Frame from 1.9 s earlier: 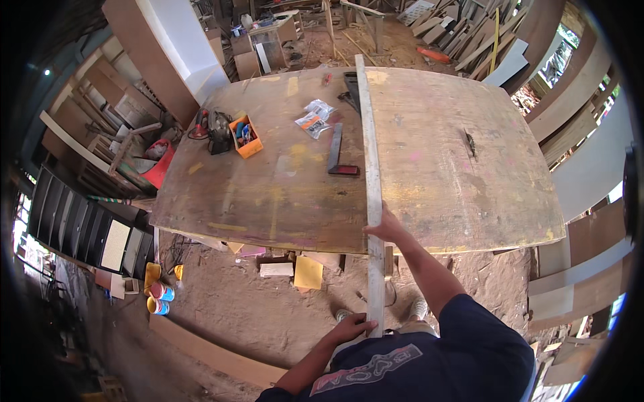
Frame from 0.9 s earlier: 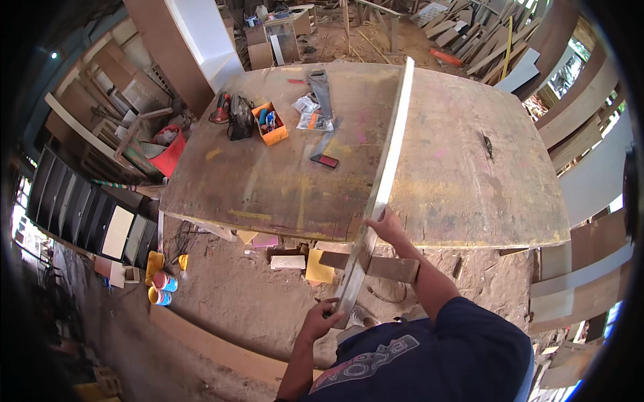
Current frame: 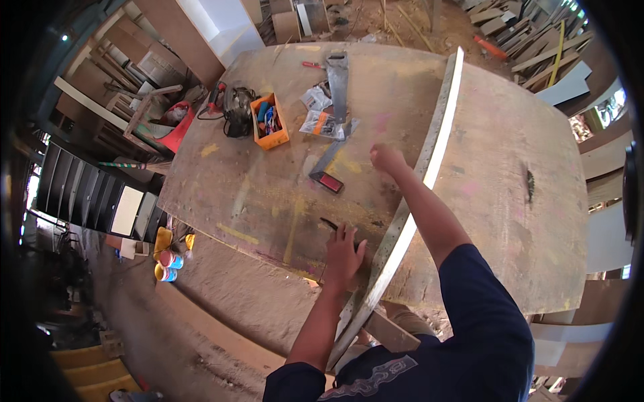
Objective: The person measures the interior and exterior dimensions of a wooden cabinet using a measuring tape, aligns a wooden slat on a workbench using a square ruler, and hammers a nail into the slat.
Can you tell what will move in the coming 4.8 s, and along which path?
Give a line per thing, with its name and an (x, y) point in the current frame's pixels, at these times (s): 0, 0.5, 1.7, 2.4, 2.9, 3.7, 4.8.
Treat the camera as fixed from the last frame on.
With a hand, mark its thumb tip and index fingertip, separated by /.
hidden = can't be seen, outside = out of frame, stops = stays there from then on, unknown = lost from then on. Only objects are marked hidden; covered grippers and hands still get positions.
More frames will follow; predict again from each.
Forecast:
long pale slat with wooden crosspiece: (418, 196) (415, 204) (424, 170) (417, 202) (393, 220) (431, 277) (386, 266)
red and black tape measure: (340, 237) (354, 228) stops
dark claw hammer: hidden hidden (356, 103) (394, 179) (478, 297) (447, 324) (398, 321)
left hand: (366, 244)/(353, 230) (361, 346)/(340, 329) (378, 338)/(360, 328) (380, 343)/(353, 317) (354, 342)/(344, 314) (379, 379)/(383, 352) (331, 370)/(337, 345)
right hand: (374, 154)/(375, 155) (352, 144)/(353, 134) (357, 105)/(358, 99) (394, 198)/(391, 200) (465, 333)/(463, 336) (442, 341)/(440, 342) (406, 335)/(413, 334)

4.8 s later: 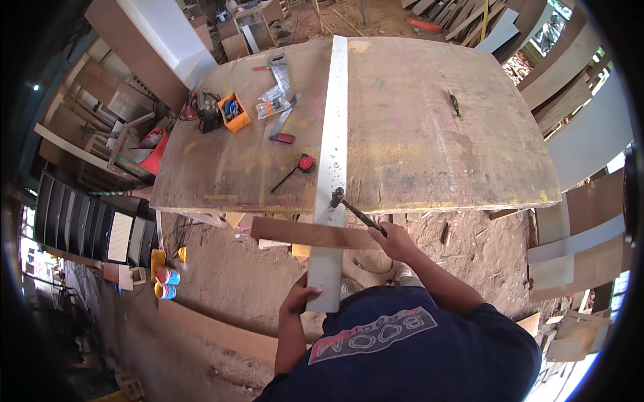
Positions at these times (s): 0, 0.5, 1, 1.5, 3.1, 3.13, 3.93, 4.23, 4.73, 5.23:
long pale slat with wooden crosspiece: (332, 171) (316, 182) (326, 178) (324, 177) (334, 159) (332, 158) (358, 155) (332, 156) (347, 155) (323, 149)
red and black tape measure: (306, 163) (306, 163) (306, 163) (306, 163) (411, 196) (415, 201) (448, 238) (462, 242) (445, 242) (429, 232)
dark claw hammer: (356, 212) (341, 139) (345, 89) (345, 80) (311, 118) stops
left hand: (319, 292)/(321, 271) (292, 316)/(290, 298) (306, 330)/(306, 315) (305, 331)/(304, 316) (322, 311)/(307, 298) (320, 310)/(306, 297) (372, 304)/(355, 294) (380, 284)/(362, 274) (363, 281)/(345, 270) (338, 279)/(320, 273)
right hand: (372, 230)/(382, 234) (351, 155)/(357, 160) (349, 97)/(355, 103) (348, 97)/(354, 103) (404, 208)/(415, 189) (409, 212)/(420, 193) (432, 247)/(441, 226) (446, 250)/(453, 228) (430, 251)/(439, 230) (416, 242)/(426, 221)

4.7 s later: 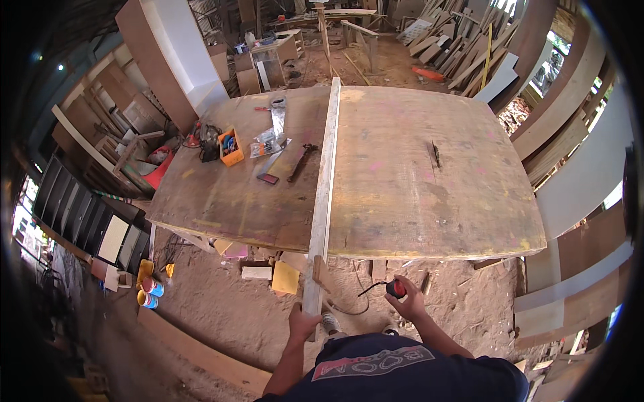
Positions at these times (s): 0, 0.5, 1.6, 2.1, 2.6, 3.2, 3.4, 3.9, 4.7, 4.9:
long pale slat with wooden crosspiece: (323, 201) (301, 194) (295, 194) (294, 184) (294, 184) (294, 184) (293, 169) (282, 176) (277, 181) (279, 181)
red and black tape measure: (396, 288) (381, 279) (382, 265) (369, 262) (403, 245) (464, 193) (490, 186) (476, 175) (464, 168) (464, 168)
left hand: (321, 318)/(307, 307) (299, 314)/(283, 306) (288, 290)/(281, 277) (320, 266)/(312, 252) (390, 248)/(394, 236) (356, 191)/(355, 187) (307, 184)/(306, 180) (292, 226)/(273, 213) (278, 244)/(264, 236) (281, 241)/(261, 232)
right hand: (387, 296)/(398, 277) (373, 287)/(384, 268) (372, 271)/(387, 256) (375, 254)/(377, 247) (408, 229)/(396, 219) (460, 203)/(458, 200) (482, 196)/(485, 197) (470, 180)/(474, 179) (458, 172)/(462, 173) (459, 172)/(463, 173)

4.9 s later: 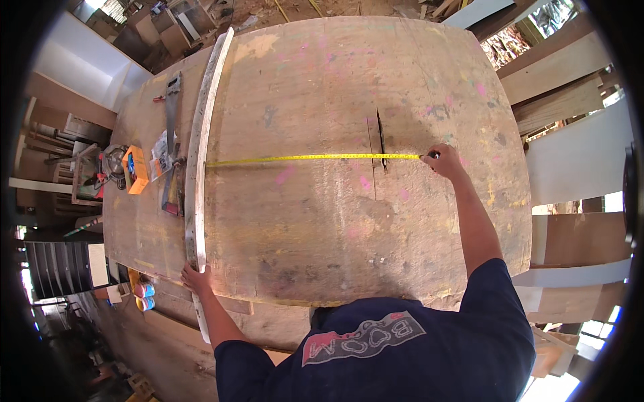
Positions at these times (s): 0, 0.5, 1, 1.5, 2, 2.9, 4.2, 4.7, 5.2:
long pale slat with wooden crosspiece: (195, 183) (197, 185) (208, 181) (209, 181) (206, 179) (206, 181) (209, 177) (209, 178) (211, 192)
red and black tape measure: (433, 155) (434, 151) (440, 154) (440, 154) (434, 155) (433, 156) (445, 176) (422, 225) (346, 326)
left hand: (208, 268)/(187, 264) (211, 261)/(189, 261) (220, 262)/(199, 262) (222, 260)/(199, 261) (218, 259)/(197, 261) (217, 259)/(195, 261) (221, 255)/(201, 259) (223, 251)/(203, 257) (226, 247)/(202, 250)
right hand: (424, 157)/(431, 157) (423, 156)/(430, 156) (430, 157)/(436, 157) (431, 158)/(436, 157) (427, 159)/(432, 155) (427, 159)/(431, 156) (437, 174)/(441, 173) (419, 212)/(417, 213) (345, 316)/(341, 313)

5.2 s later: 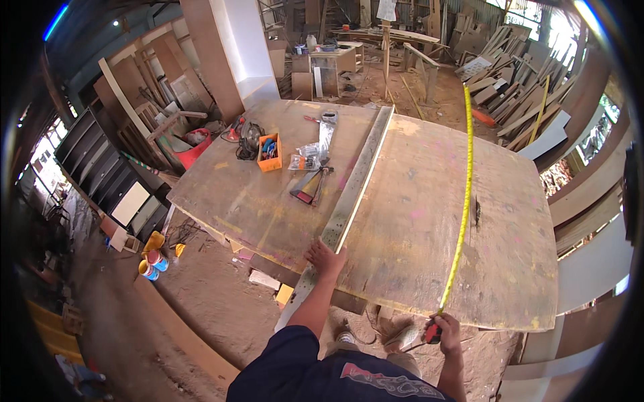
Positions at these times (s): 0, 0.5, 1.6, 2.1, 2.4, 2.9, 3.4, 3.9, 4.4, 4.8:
red and black tape measure: (434, 331) (377, 370) (156, 332) (135, 281) (124, 246) (129, 205) (149, 171) (170, 147) (190, 119) (214, 107)
left hand: (341, 248)/(316, 241) (381, 344)/(389, 334) (159, 321)/(168, 328) (138, 273)/(144, 279) (125, 235)/(130, 241) (132, 196)/(134, 203) (155, 161)/(156, 166) (181, 132)/(182, 138) (204, 107)/(204, 112) (221, 83)/(222, 81)
right hand: (438, 318)/(432, 318) (382, 357)/(376, 354) (163, 274)/(166, 276) (144, 244)/(146, 248) (130, 222)/(134, 227) (134, 190)/(136, 194) (152, 161)/(157, 161) (175, 143)/(175, 143) (195, 111)/(194, 114) (218, 102)/(217, 104)

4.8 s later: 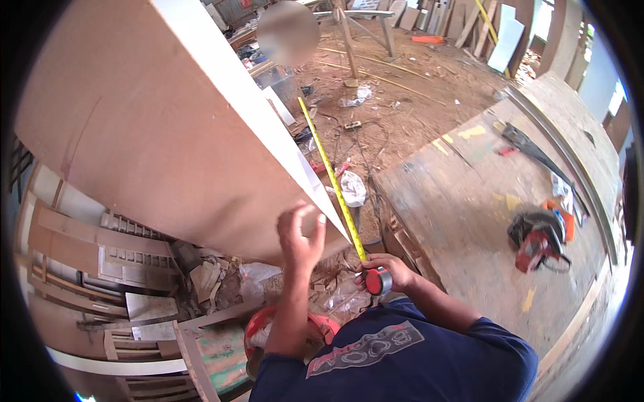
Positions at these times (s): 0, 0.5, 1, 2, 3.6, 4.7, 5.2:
red and black tape measure: (376, 281) (349, 249) (353, 263) (353, 279) (347, 283) (348, 284) (375, 246)
left hand: (321, 219)/(311, 211) (269, 157)/(243, 146) (270, 159)/(246, 146) unknown
right hand: (367, 263)/(360, 267) (340, 235)/(338, 244) (346, 252)/(344, 262) (345, 267)/(347, 273) (343, 269)/(346, 272) (343, 270)/(347, 275) (370, 231)/(367, 237)

